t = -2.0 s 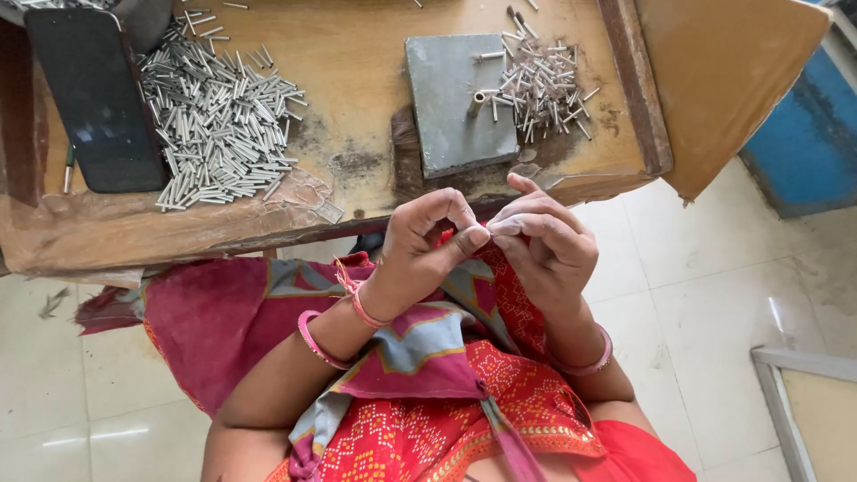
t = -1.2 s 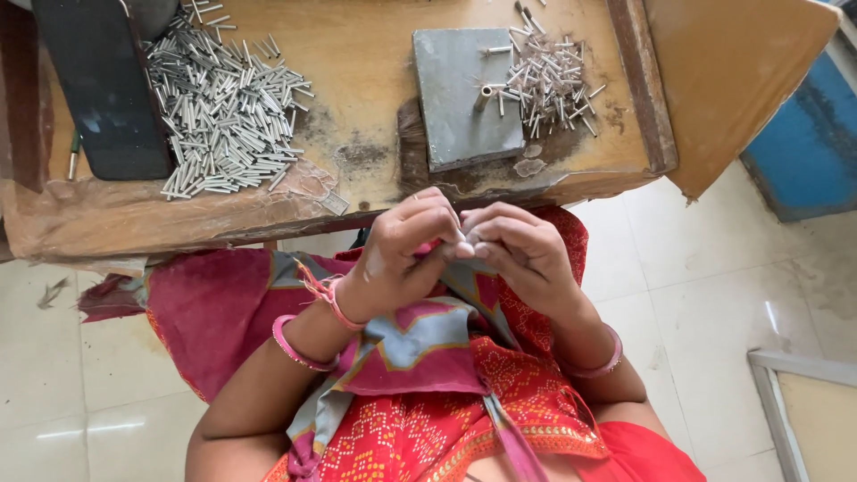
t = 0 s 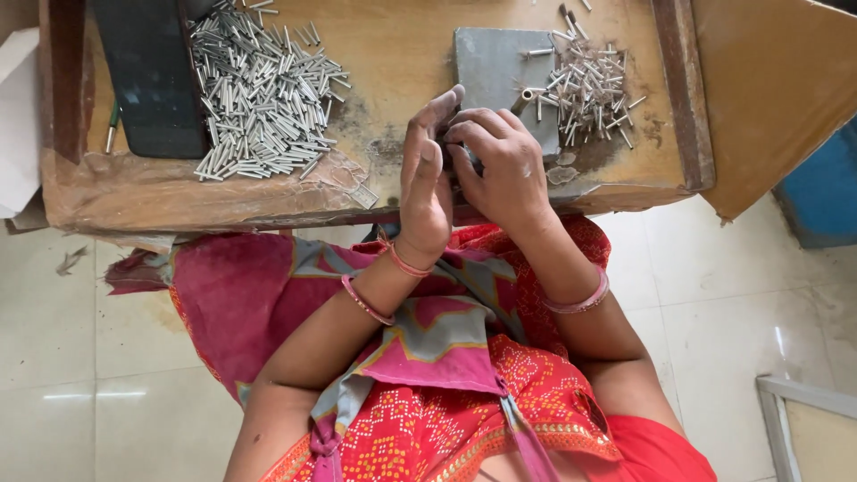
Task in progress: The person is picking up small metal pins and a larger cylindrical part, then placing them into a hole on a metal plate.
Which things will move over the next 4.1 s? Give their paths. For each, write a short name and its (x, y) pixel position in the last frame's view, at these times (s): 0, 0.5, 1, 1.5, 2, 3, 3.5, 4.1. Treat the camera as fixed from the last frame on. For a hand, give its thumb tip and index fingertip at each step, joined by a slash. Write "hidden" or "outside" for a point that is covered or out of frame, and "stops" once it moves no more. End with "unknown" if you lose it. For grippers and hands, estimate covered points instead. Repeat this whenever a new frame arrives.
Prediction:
left hand: (424, 147)/(448, 93) (431, 145)/(433, 119) (442, 151)/(440, 122) (460, 181)/(458, 176) (467, 203)/(464, 196) (363, 166)/(365, 159) (370, 155)/(386, 136) (466, 211)/(479, 193)
right hand: (455, 147)/(452, 136) (451, 144)/(452, 131) (479, 137)/(481, 129) (476, 238)/(474, 231) (482, 198)/(491, 195) (452, 202)/(455, 196) (461, 189)/(465, 183) (497, 195)/(495, 197)

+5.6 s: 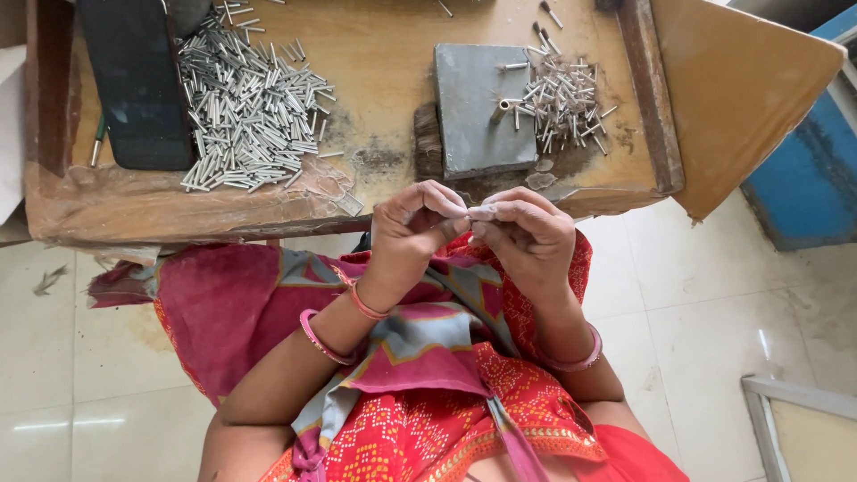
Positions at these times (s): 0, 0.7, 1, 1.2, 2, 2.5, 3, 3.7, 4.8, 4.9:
small metal pin: (469, 216) (480, 221) (480, 220) (485, 221) (486, 228) (478, 231) (474, 230) (510, 139) hidden hidden
left hand: (466, 225)/(456, 220) (474, 220)/(465, 225) (471, 220)/(460, 212) (475, 224)/(464, 221) (482, 232)/(468, 229) (479, 233)/(462, 237) (479, 243)/(466, 244) (481, 182)/(447, 108) (413, 150)/(415, 126) (420, 157)/(422, 135)
right hand: (477, 222)/(484, 211) (490, 224)/(494, 213) (486, 219)/(498, 215) (488, 221)/(499, 214) (492, 229)/(502, 225) (481, 237)/(491, 234) (480, 230)/(486, 221) (514, 143)/(515, 143) (437, 149)/(438, 136) (437, 151)/(439, 143)

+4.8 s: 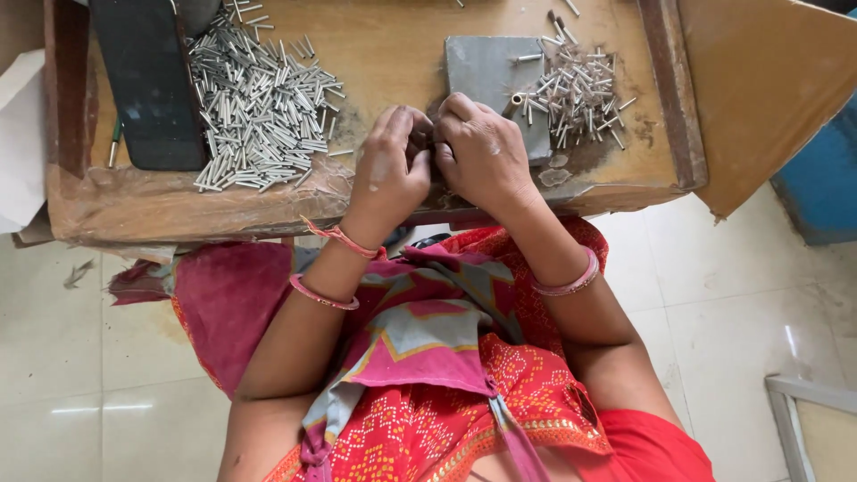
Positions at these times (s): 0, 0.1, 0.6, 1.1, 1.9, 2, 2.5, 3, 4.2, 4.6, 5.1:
left hand: (418, 147)/(420, 123) (425, 153)/(427, 131) (444, 187)/(456, 142) (461, 206)/(454, 203) (384, 182)/(396, 160) (434, 190)/(441, 176) (462, 226)/(470, 206) (465, 223)/(472, 219) (474, 230)/(463, 225) (473, 229)/(464, 222) (476, 220)/(470, 223)
right hand: (442, 146)/(443, 132) (443, 148)/(445, 139) (476, 169)/(477, 166) (465, 222)/(472, 200) (465, 200)/(467, 196) (464, 200)/(465, 199) (489, 207)/(483, 208) (489, 223)/(489, 212) (494, 223)/(494, 217) (488, 223)/(494, 213) (493, 227)/(499, 198)

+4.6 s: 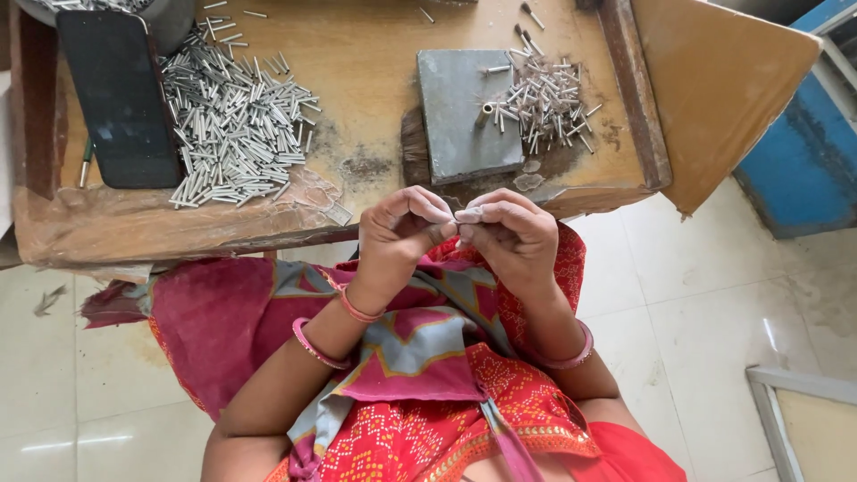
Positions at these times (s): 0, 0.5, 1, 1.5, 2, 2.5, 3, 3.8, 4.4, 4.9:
small metal pin: (455, 222) (463, 223) (470, 223) (473, 226) (470, 219) (480, 251) (517, 133) hidden hidden hidden
left hand: (453, 231)/(444, 225) (456, 222)/(450, 225) (465, 229)/(452, 221) (476, 229)/(458, 233) (469, 222)/(455, 226) (476, 246)/(460, 243) (470, 193)/(423, 106) (386, 101)/(391, 108) (407, 157)/(403, 144) (439, 197)/(450, 190)
right hand: (467, 225)/(472, 214) (472, 228)/(476, 199) (479, 226)/(485, 216) (478, 231)/(489, 228) (477, 220)/(489, 218) (485, 248)/(485, 241) (523, 134)/(524, 133) (418, 152)/(417, 135) (430, 145)/(433, 136) (463, 204)/(456, 204)

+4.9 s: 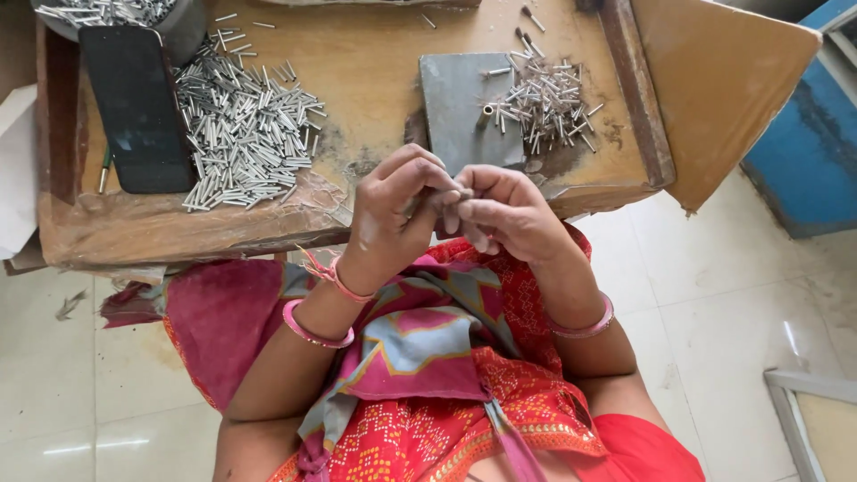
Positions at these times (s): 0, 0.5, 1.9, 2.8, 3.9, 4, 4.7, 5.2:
left hand: (441, 198)/(450, 190) (448, 203)/(447, 208) (464, 230)/(473, 200) (479, 232)/(470, 225) (482, 224)/(474, 220) (486, 226)/(476, 220) (474, 220)/(463, 216) (484, 222)/(475, 226)
right hand: (465, 205)/(458, 205) (459, 208)/(462, 201) (489, 218)/(482, 203) (507, 223)/(505, 216) (499, 223)/(505, 208) (501, 222)/(503, 213) (499, 229)/(512, 207) (495, 225)/(507, 221)

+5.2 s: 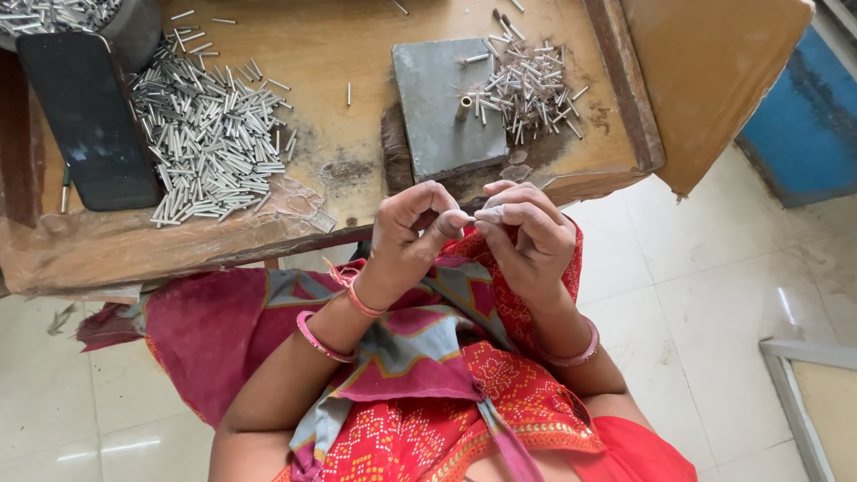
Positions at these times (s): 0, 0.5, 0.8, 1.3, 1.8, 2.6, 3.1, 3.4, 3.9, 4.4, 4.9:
left hand: (463, 216)/(454, 221) (466, 220)/(451, 221) (469, 220)/(449, 229) (468, 214)/(456, 214) (408, 121)/(399, 105) (336, 75)/(363, 77) (385, 141)/(379, 125) (387, 145)/(383, 135) (429, 187)/(430, 184) (436, 207)/(432, 207) (323, 104)/(337, 84)
right hand: (474, 220)/(486, 215) (476, 220)/(485, 218) (473, 219)/(482, 215) (468, 213)/(474, 209) (487, 119)/(499, 112) (394, 137)/(395, 123) (398, 140)/(399, 126) (399, 125)/(403, 115) (448, 184)/(443, 184) (442, 214)/(449, 203) (443, 196)/(447, 190)

